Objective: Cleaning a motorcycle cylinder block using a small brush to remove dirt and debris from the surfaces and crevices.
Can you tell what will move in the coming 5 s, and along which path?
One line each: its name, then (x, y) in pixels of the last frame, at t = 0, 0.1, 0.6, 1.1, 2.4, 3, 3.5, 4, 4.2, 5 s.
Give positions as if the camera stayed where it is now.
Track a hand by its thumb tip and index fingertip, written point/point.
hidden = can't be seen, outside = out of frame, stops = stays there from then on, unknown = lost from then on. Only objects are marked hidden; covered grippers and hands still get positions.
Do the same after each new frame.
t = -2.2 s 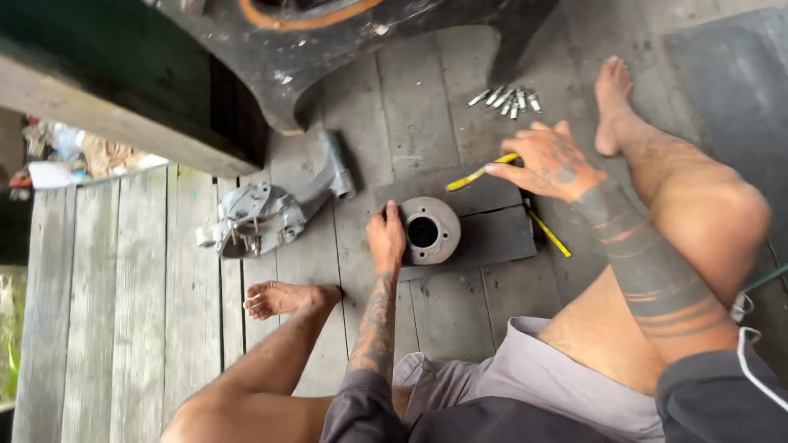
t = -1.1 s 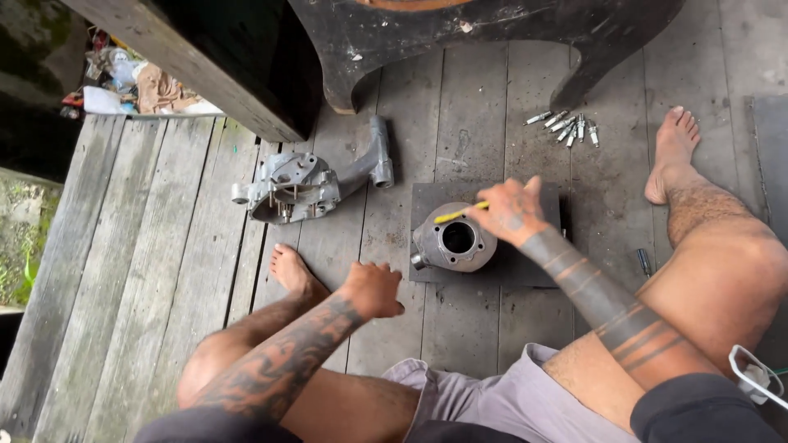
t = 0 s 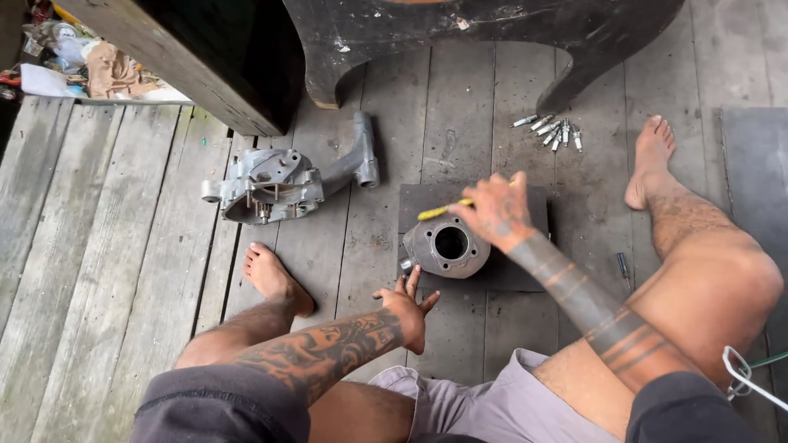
yellow-handled wire brush: (459, 204) (447, 226) (452, 216) (453, 205) (446, 236) (444, 237) (469, 204) (449, 227) (471, 193) (449, 221)
left hand: (413, 344)/(433, 295) (411, 343)/(433, 295) (428, 356)/(442, 292) (445, 344)/(463, 312) (448, 329)/(465, 297) (435, 317)/(455, 286) (436, 312)/(455, 284) (430, 322)/(453, 279) (431, 318)/(451, 276) (425, 321)/(452, 277)
right hand: (452, 206)/(466, 200) (439, 229)/(456, 223) (446, 218)/(461, 211) (448, 210)/(463, 202) (440, 239)/(456, 230) (438, 239)/(452, 234) (464, 207)/(479, 204) (445, 228)/(458, 221) (463, 196)/(478, 185) (441, 222)/(458, 217)

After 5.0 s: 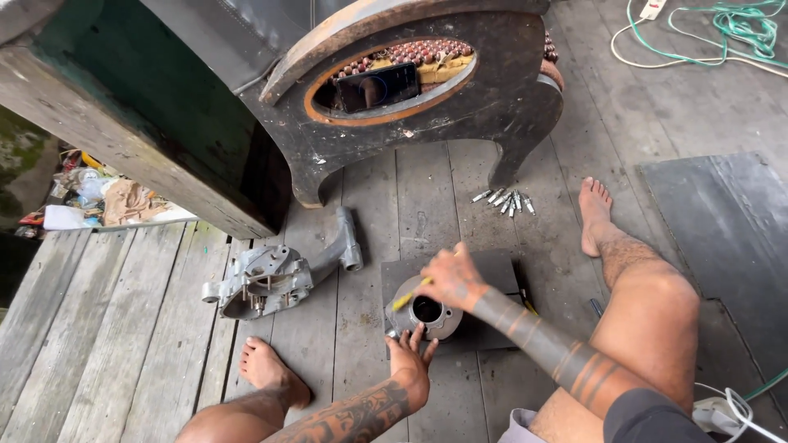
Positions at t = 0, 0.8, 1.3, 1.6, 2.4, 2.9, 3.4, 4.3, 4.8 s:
yellow-handled wire brush: (420, 287) (419, 294) (431, 265) (432, 264) (431, 274) (416, 304) (430, 278) (424, 293) (432, 269)
left hand: (409, 389)/(431, 341) (408, 388)/(433, 340) (407, 389)/(433, 342) (408, 390)/(434, 342) (412, 389)/(437, 340) (410, 386)/(437, 339) (426, 382)/(441, 341) stops
right hand: (413, 289)/(428, 283) (414, 299)/(426, 290) (421, 268)/(437, 263) (425, 265)/(438, 257) (423, 276)/(438, 268) (410, 310)/(419, 302) (421, 282)/(436, 277) (419, 297)/(433, 290) (428, 272)/(443, 266)

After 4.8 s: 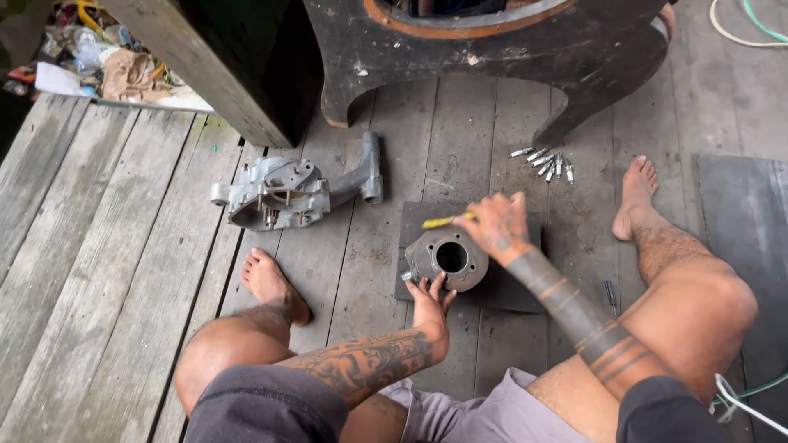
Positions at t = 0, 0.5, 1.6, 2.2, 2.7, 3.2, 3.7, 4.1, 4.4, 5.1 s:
yellow-handled wire brush: (461, 218) (436, 253) (474, 221) (468, 223) (483, 224) (479, 241) (477, 249) (470, 256) (465, 238) (477, 262)
round metal cylinder block: (449, 257) (449, 257) (449, 257) (449, 257) (449, 257) (449, 257) (449, 257) (444, 238) (443, 242) (453, 251)
left hand: (429, 325)/(451, 295) (430, 321)/(448, 294) (426, 327)/(448, 293) (424, 326)/(448, 292) (428, 328)/(449, 293) (427, 327)/(447, 294) (420, 270)/(427, 224) (434, 230)/(419, 208) (437, 235)/(421, 212) (441, 239)/(428, 218)
right hand: (456, 221)/(472, 218) (432, 256)/(445, 249) (469, 224)/(484, 220) (465, 225)/(477, 225) (483, 222)/(495, 216) (482, 242)/(490, 244) (483, 254)/(485, 257) (478, 269)/(479, 272) (470, 247)/(472, 253) (484, 278)/(473, 248)

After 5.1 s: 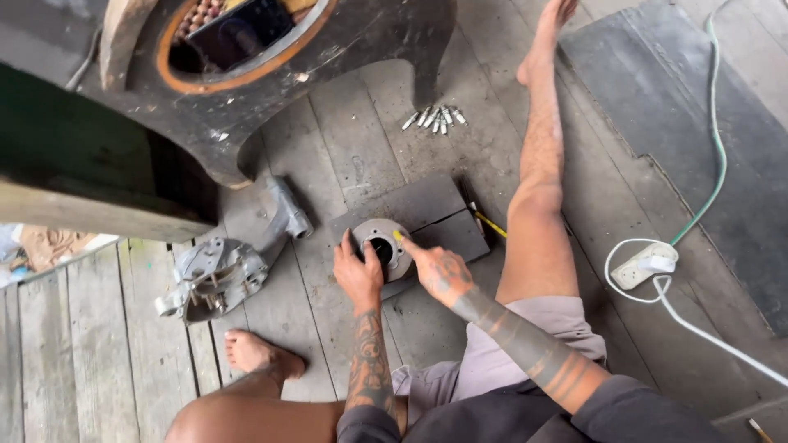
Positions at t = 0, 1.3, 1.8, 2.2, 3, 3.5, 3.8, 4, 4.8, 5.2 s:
yellow-handled wire brush: (410, 246) (412, 244) (410, 243) (410, 243) (417, 251) (416, 242) (411, 239) (415, 240) (421, 243) (401, 227)
left hand: (370, 243)/(350, 231) (370, 236)/(353, 227) (372, 236)/(355, 226) (376, 240)/(358, 228) (365, 242)/(352, 229) (366, 239)/(356, 230) (367, 241)/(358, 231) (371, 240)/(361, 231) stops
right hand: (422, 258)/(401, 236) (427, 255)/(408, 240) (424, 255)/(406, 239) (419, 256)/(411, 238) (424, 263)/(423, 250) (427, 254)/(415, 239) (421, 252)/(409, 240) (426, 253)/(411, 235) (429, 252)/(419, 237) (414, 235)/(397, 223)

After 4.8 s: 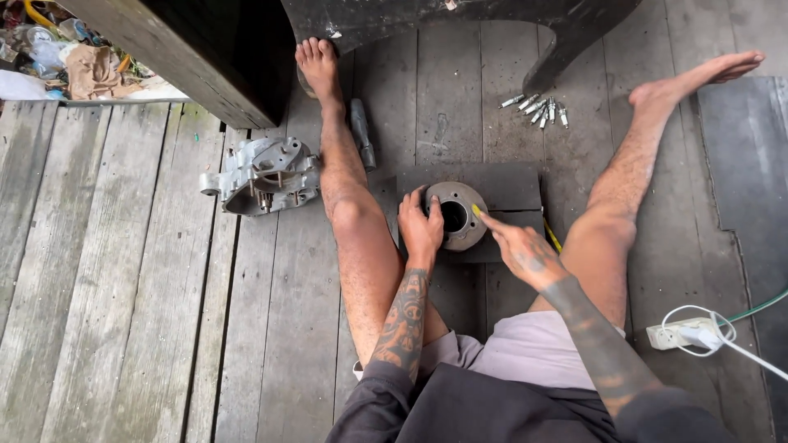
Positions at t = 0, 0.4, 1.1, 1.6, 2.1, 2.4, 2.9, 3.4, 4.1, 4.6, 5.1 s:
yellow-handled wire brush: (486, 220) (470, 197) (492, 220) (490, 210) (482, 205) (488, 220) (494, 234) (498, 230) (505, 226) (500, 224) (489, 224)
right hand: (492, 232)/(485, 214) (482, 210)/(467, 192) (506, 230)/(493, 215) (500, 222)/(492, 202) (498, 219)/(481, 197) (522, 227)/(503, 203) (505, 246)/(493, 220) (505, 242)/(493, 222) (520, 248)/(502, 226) (515, 247)/(498, 217) (503, 246)/(486, 222)

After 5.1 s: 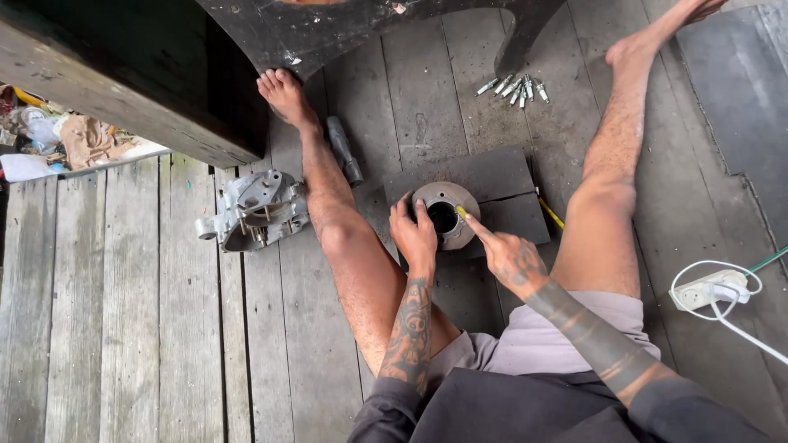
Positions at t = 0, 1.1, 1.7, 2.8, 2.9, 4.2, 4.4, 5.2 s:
yellow-handled wire brush: (473, 223) (477, 240) (465, 229) (540, 190) (522, 195) (504, 222) (483, 236) (463, 183)
left hand: (420, 204)/(413, 195) (420, 205)/(414, 198) (412, 212)/(403, 208) (414, 232)/(402, 220) (415, 232)/(404, 218) (412, 201)/(393, 217) (419, 208)/(401, 218) (415, 222)/(404, 231)
right hand: (490, 243)/(469, 221) (491, 256)/(472, 231) (481, 248)/(461, 223) (514, 203)/(510, 200) (502, 210)/(499, 208) (484, 208)/(490, 207) (462, 223)/(460, 223) (442, 188)/(440, 175)

